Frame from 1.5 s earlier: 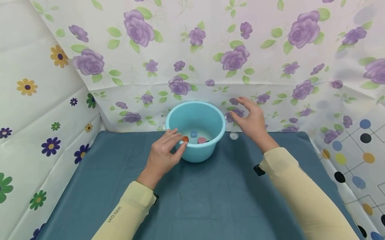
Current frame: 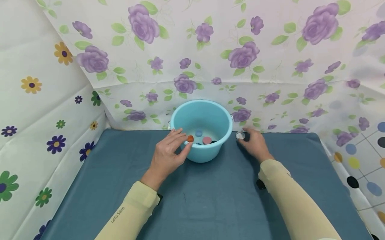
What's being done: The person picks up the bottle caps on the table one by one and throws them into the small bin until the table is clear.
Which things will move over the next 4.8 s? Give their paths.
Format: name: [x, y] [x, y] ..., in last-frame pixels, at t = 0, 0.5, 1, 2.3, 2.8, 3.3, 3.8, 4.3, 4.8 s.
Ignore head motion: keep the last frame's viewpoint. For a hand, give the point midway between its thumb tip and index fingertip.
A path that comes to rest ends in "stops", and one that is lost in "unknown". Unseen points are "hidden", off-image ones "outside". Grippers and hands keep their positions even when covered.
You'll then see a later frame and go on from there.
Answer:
white bottle cap: [240, 136] [240, 136] [239, 136] [238, 141] [238, 141] [238, 141] [243, 141] [247, 133] [246, 121]
right hand: [237, 133] [236, 136] [235, 137] [236, 142] [236, 141] [236, 141] [239, 141] [243, 134] [242, 123]

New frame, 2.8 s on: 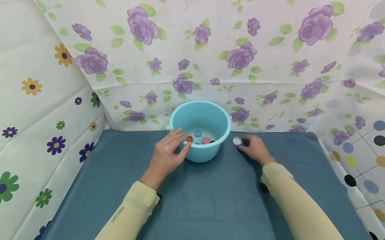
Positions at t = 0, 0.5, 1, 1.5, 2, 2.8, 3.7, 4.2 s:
white bottle cap: [237, 141] [237, 141] [241, 140] [245, 132] [244, 121] [219, 113] [200, 123] [200, 126]
right hand: [235, 141] [235, 141] [237, 141] [241, 134] [240, 123] [217, 115] [198, 125] [199, 126]

